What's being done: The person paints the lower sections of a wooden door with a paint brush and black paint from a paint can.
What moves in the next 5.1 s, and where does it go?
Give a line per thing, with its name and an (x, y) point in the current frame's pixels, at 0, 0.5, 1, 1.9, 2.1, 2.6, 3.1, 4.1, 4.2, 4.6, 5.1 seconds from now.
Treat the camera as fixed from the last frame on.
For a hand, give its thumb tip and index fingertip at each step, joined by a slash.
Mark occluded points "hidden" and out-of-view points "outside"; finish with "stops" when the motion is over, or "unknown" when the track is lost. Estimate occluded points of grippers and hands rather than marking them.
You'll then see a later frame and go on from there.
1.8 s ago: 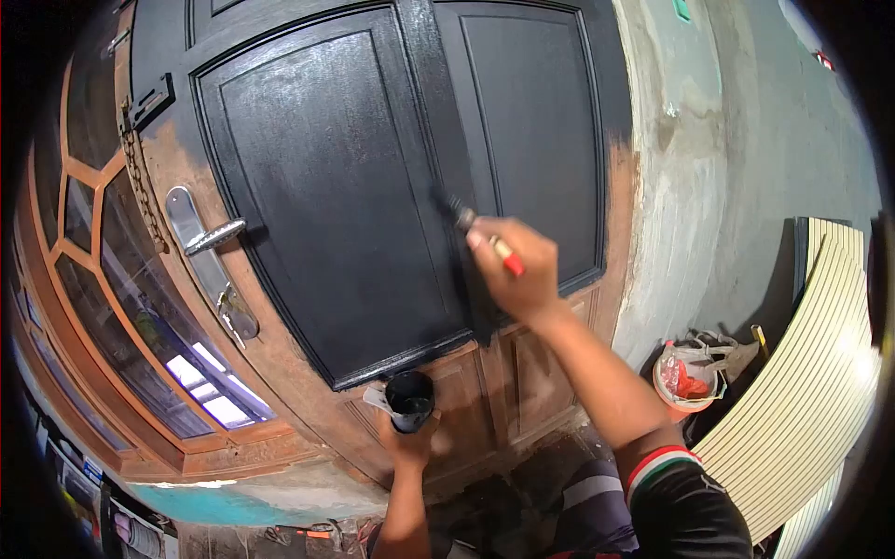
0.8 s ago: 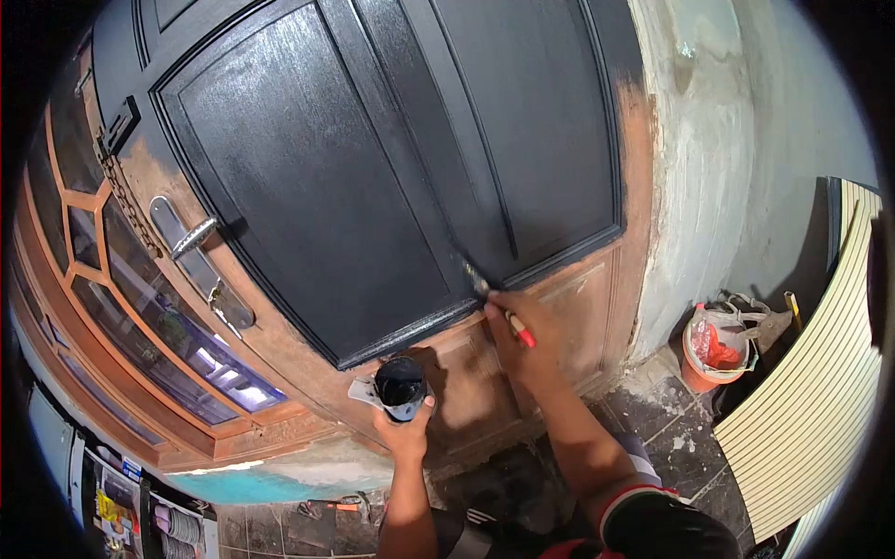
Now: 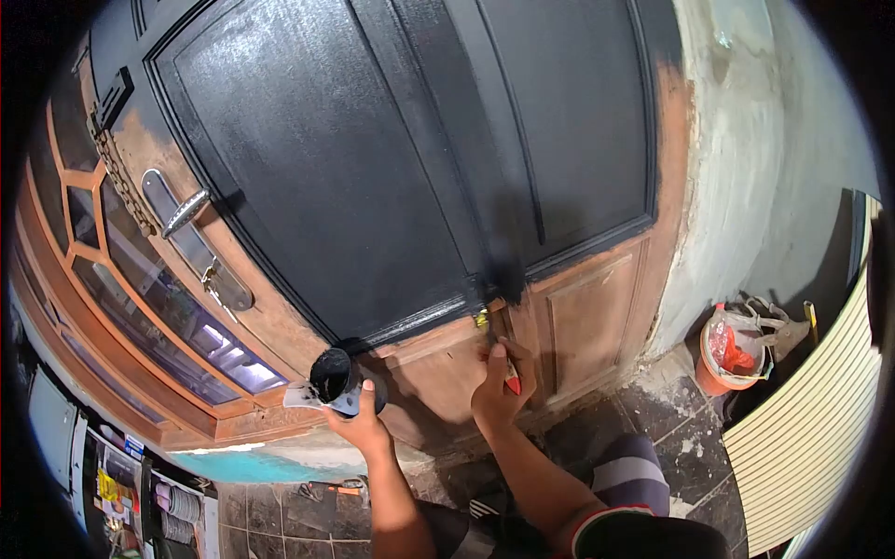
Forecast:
paint brush with red-tipped handle: (494, 342) (432, 355) (427, 362) (419, 351) (423, 348) (460, 345) (471, 338) (391, 363) (357, 385) (484, 339) (476, 338)
small blue can of black paint: (340, 383) (327, 400) (346, 389) (344, 413) (350, 411) (365, 405) (361, 406) (319, 417) stops
left hand: (364, 382)/(330, 377) (354, 410)/(321, 398) (360, 410)/(331, 371) (359, 422)/(339, 398) (366, 418)/(345, 393) (382, 414)/(359, 389) (376, 415)/(355, 390) (333, 426)/(313, 400) (330, 425)/(311, 400) (327, 424)/(308, 398) (334, 420)/(315, 397)
right hand: (479, 352)/(481, 346) (439, 362)/(433, 350) (432, 366)/(436, 356) (419, 353)/(421, 343) (426, 350)/(424, 343) (458, 346)/(454, 330) (474, 340)/(474, 324) (388, 366)/(388, 356) (357, 386)/(353, 378) (478, 342)/(479, 329) (479, 342)/(478, 328)

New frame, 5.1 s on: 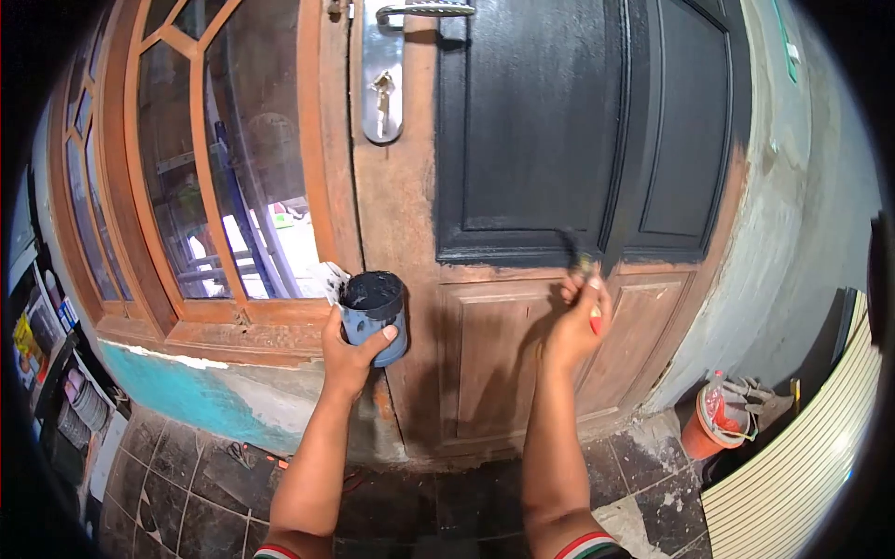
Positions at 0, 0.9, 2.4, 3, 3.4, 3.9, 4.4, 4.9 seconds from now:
paint brush with red-tipped handle: (587, 279) (472, 239) (585, 287) (565, 293) (641, 202) (643, 256) (670, 186) (673, 186)
small blue can of black paint: (373, 316) (387, 311) (449, 331) (438, 327) (463, 328) (482, 331) stops
left hand: (394, 329)/(373, 298) (407, 330)/(383, 291) (469, 350)/(446, 308) (456, 347)/(430, 307) (483, 361)/(466, 318) (496, 361)/(486, 327) (497, 361)/(482, 320) (493, 362)/(478, 321)
right hand: (593, 281)/(589, 273) (469, 262)/(469, 240) (575, 282)/(585, 267) (562, 295)/(568, 277) (636, 206)/(636, 196) (644, 273)/(642, 257) (664, 198)/(667, 175) (667, 201)/(663, 187)

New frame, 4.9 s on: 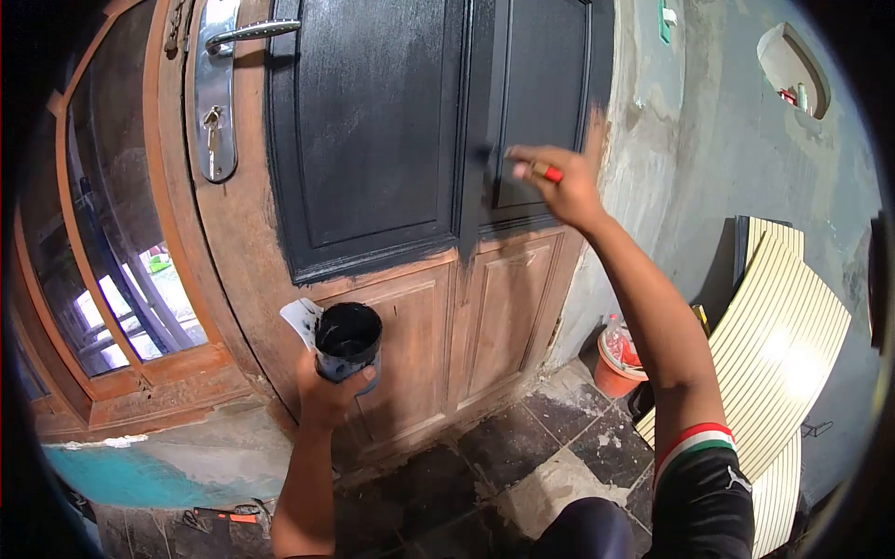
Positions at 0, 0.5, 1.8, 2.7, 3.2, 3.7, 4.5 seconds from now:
paint brush with red-tipped handle: (520, 162) (505, 413) (644, 279) (624, 297) (606, 276) (599, 275) (632, 256)
small blue can of black paint: (348, 344) (351, 364) (571, 354) (598, 319) (569, 293) (552, 283) (580, 261)
left hand: (371, 370)/(348, 334) (367, 389)/(350, 350) (584, 367)/(567, 345) (607, 337)/(593, 303) (578, 310)/(559, 275) (566, 297)/(546, 273) (595, 269)/(573, 253)
right hand: (515, 178)/(510, 164) (503, 422)/(506, 414) (648, 273)/(648, 276) (623, 296)/(625, 297) (609, 274)/(607, 272) (603, 276)/(604, 274) (629, 256)/(629, 253)

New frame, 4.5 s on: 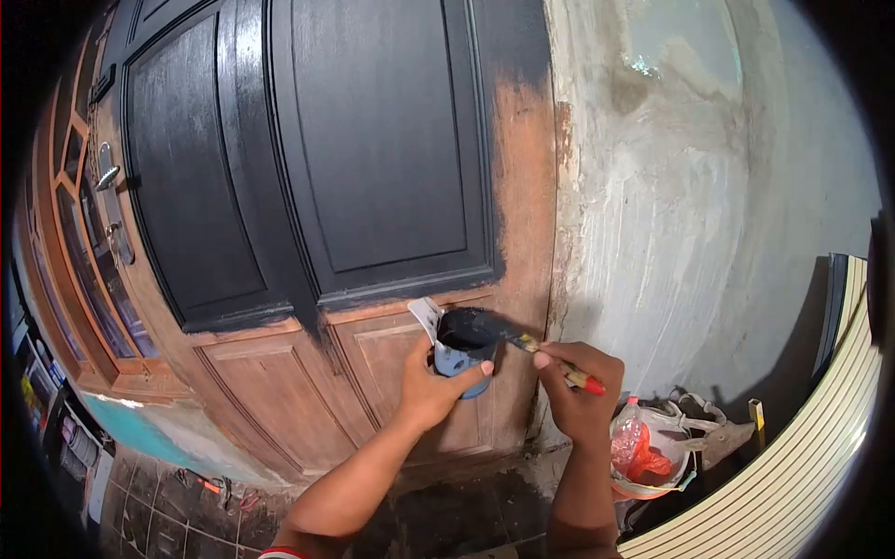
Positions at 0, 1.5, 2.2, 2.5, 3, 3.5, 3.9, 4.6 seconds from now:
paint brush with red-tipped handle: (548, 358) (538, 121) (539, 38) (554, 285) (538, 60) outside (533, 232) (522, 114)
small blue can of black paint: (466, 349) (405, 338) (395, 334) (400, 338) (431, 364) (439, 384) (451, 385) (468, 389)
left hand: (489, 367)/(465, 334) (422, 364)/(411, 322) (413, 362)/(402, 318) (414, 366)/(401, 322) (447, 397)/(441, 349) (448, 416)/(447, 366) (456, 416)/(458, 371) (472, 421)/(474, 377)
right hand: (538, 359)/(546, 351) (531, 114)/(537, 123) (528, 50)/(538, 48) (554, 290)/(553, 292) (534, 53)/(536, 59) outside (532, 239)/(532, 243) (513, 119)/(518, 125)

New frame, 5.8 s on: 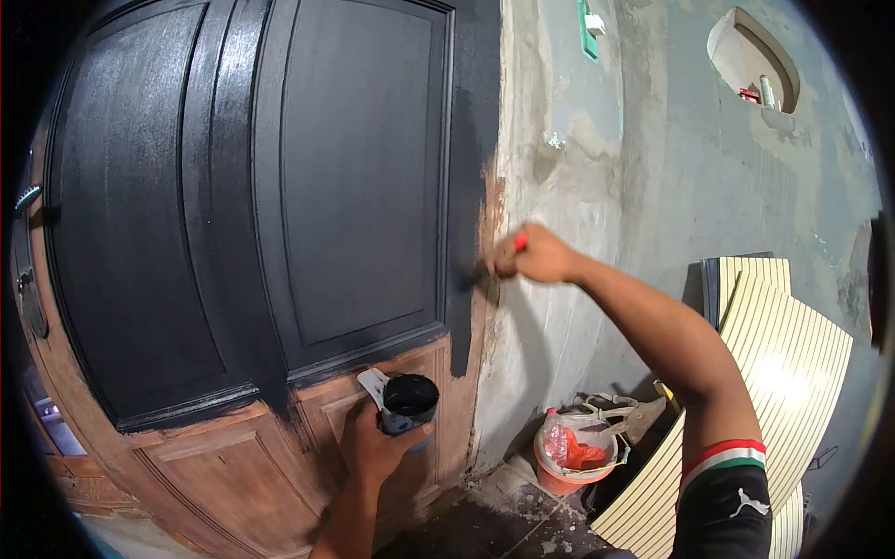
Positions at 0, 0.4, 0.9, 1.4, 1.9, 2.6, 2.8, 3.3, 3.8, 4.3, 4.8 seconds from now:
paint brush with red-tipped handle: (495, 260) (515, 190) (529, 125) (501, 248) (486, 373) (476, 389) (481, 290) (487, 400) (485, 368) (513, 357) (477, 426)
small blue can of black paint: (408, 405) (419, 411) (421, 407) (419, 406) (418, 408) (401, 402) (398, 403) (391, 404) (406, 409) (418, 430) (433, 433)
left hand: (429, 427)/(406, 393) (437, 432)/(413, 396) (442, 430)/(418, 395) (441, 427)/(414, 392) (440, 428)/(417, 391) (426, 423)/(405, 387) (424, 423)/(402, 388) (415, 426)/(394, 387) (427, 428)/(401, 397) (438, 444)/(409, 416) (454, 449)/(429, 423)
right hand: (500, 266)/(496, 272) (516, 196)/(510, 190) (526, 123)/(521, 126) (501, 246)/(498, 252) (487, 375)/(482, 369) (476, 387)/(475, 391) (476, 290)/(476, 293) (493, 403)/(488, 405) (479, 373)/(479, 363) (505, 362)/(505, 352) (476, 429)/(476, 426)

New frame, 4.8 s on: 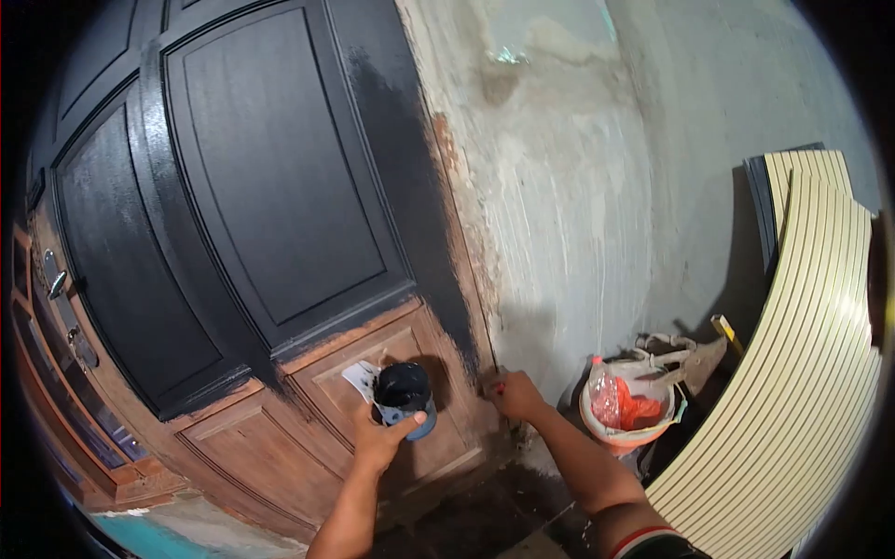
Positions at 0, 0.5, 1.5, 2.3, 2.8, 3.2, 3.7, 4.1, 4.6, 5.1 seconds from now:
paint brush with red-tipped handle: (489, 387) (494, 405) (437, 116) (442, 83) (447, 68) (483, 344) (456, 187) (495, 360) (485, 339) (522, 344)
small blue can of black paint: (403, 398) (382, 380) (357, 368) (358, 367) (358, 369) (357, 368) (353, 366) (352, 370) (369, 378) (424, 407)
left hand: (422, 415)/(403, 388) (400, 397)/(378, 371) (382, 390)/(361, 355) (382, 389)/(361, 350) (383, 391)/(362, 353) (383, 393)/(360, 357) (375, 389)/(352, 355) (372, 389)/(350, 356) (386, 395)/(366, 367) (442, 432)/(414, 392)
right hand: (488, 390)/(490, 386) (494, 407)/(495, 402) (435, 115)/(442, 121) (435, 59)/(440, 89) (434, 68)/(447, 95) (475, 341)/(490, 347) (446, 191)/(446, 179) (499, 364)/(501, 364) (479, 346)/(480, 338) (522, 343)/(524, 344)

